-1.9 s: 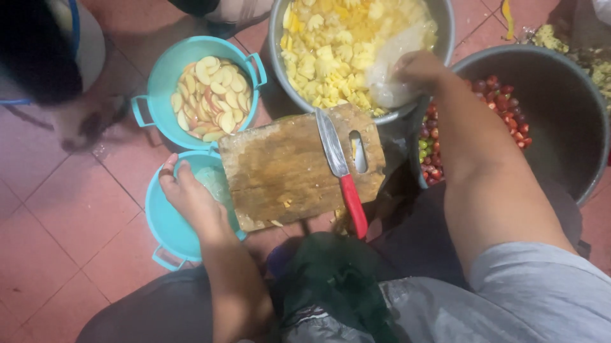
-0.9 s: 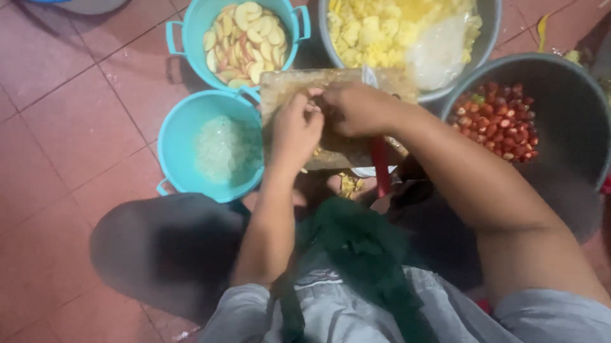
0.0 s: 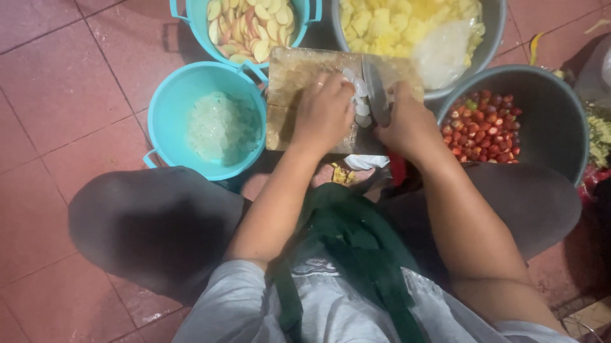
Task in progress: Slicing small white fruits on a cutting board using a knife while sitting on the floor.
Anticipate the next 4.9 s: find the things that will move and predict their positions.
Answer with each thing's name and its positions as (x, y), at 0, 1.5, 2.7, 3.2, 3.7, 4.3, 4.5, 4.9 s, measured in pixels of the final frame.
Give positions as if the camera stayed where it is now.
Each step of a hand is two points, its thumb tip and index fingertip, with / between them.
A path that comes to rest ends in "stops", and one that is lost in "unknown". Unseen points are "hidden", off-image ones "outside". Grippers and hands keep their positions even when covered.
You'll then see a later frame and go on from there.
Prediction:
red-handled knife: (383, 114) (352, 102) (335, 115) (364, 108) (364, 108) (360, 110) (353, 111) (341, 117)
handful of small translucent white fruits: (357, 95) (340, 83) (347, 89) (341, 91) (353, 105) (344, 100) (344, 91) (347, 92)
left hand: (348, 103)/(350, 93) (321, 111)/(318, 101) (324, 101)/(315, 92) (326, 91)/(319, 74) (332, 95)/(334, 77) (331, 101)/(332, 86) (329, 99)/(329, 85) (326, 96)/(325, 84)
right hand: (381, 127)/(393, 93) (363, 116)/(360, 99) (341, 155)/(346, 103) (375, 119)/(365, 89) (379, 117)/(371, 84) (376, 121)/(368, 92) (370, 128)/(363, 95) (361, 139)/(355, 99)

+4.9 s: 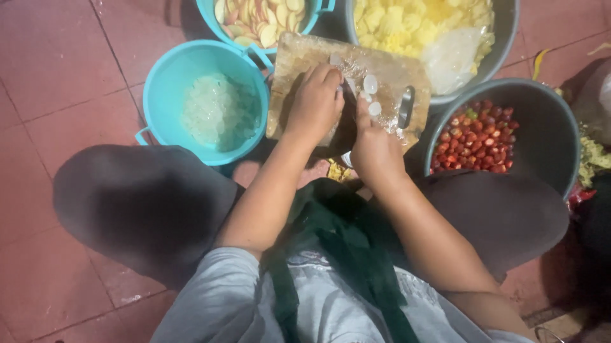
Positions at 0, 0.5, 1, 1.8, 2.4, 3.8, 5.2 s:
red-handled knife: (351, 116) (373, 101) (377, 102) (378, 93) (372, 112) (411, 91) (350, 118)
handful of small translucent white fruits: (361, 91) (362, 101) (362, 98) (347, 101) (350, 96) (370, 100) (370, 100)
left hand: (339, 94)/(339, 82) (339, 101)/(344, 80) (331, 92)/(333, 84) (299, 70)/(302, 61) (336, 108)/(329, 87) (247, 64)/(229, 47) (338, 97)/(334, 87)
right hand: (368, 140)/(366, 100) (386, 127)/(380, 89) (383, 120)/(380, 86) (375, 109)/(392, 69) (375, 128)/(382, 108) (413, 99)/(417, 100) (367, 140)/(362, 104)

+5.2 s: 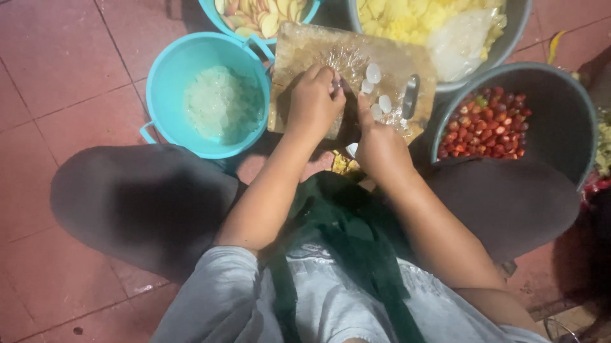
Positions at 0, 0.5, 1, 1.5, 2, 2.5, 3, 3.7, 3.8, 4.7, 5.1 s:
red-handled knife: (353, 112) (410, 108) (378, 111) (367, 107) (367, 109) (366, 111) (394, 108) (364, 118) (363, 117) (402, 113) (381, 120)
handful of small translucent white fruits: (372, 93) (378, 107) (357, 95) (352, 95) (352, 97) (352, 90) (355, 89) (352, 88) (351, 86) (349, 88) (356, 82)
left hand: (340, 90)/(335, 81) (367, 94)/(374, 79) (346, 100)/(347, 86) (346, 98)/(344, 81) (349, 98)/(346, 81) (345, 94)/(344, 79) (362, 120)/(365, 113) (347, 103)/(341, 90) (347, 102)/(341, 91) (378, 124)/(386, 115) (353, 111)/(350, 98)
right hand: (371, 135)/(365, 98) (418, 123)/(416, 92) (393, 133)/(389, 95) (380, 136)/(381, 97) (380, 142)/(384, 97) (383, 133)/(382, 98) (404, 128)/(402, 90) (381, 151)/(378, 111) (378, 154)/(377, 110) (412, 133)/(410, 93) (397, 142)/(390, 108)

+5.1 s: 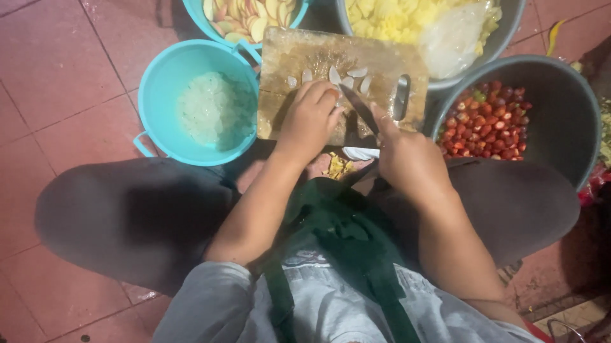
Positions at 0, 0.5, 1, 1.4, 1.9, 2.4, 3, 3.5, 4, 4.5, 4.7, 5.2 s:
red-handled knife: (368, 118) (364, 117) (363, 116) (373, 110) (371, 108) (361, 113) (393, 101) (372, 100) (344, 105) (370, 95) (350, 106) (343, 101)
handful of small translucent white fruits: (342, 81) (343, 81) (342, 81) (340, 79) (335, 76) (338, 82) (338, 81) (345, 79) (322, 81) (327, 87) (329, 90) (314, 85)
left hand: (341, 111)/(337, 97) (344, 109)/(339, 98) (343, 107)/(339, 95) (330, 96)/(326, 79) (327, 77)/(323, 55) (314, 69)/(329, 67) (216, 69)/(201, 55) (332, 71)/(331, 51) (293, 74)/(312, 53) (299, 65)/(307, 58) (315, 69)/(320, 61) (298, 68)/(310, 61)
right hand: (385, 140)/(376, 106) (380, 143)/(372, 105) (382, 143)/(370, 105) (384, 127)/(377, 96) (382, 125)/(377, 101) (369, 126)/(365, 104) (398, 109)/(398, 91) (387, 116)/(386, 102) (359, 122)/(357, 111) (384, 111)/(386, 102) (366, 120)/(367, 99) (359, 119)/(360, 103)

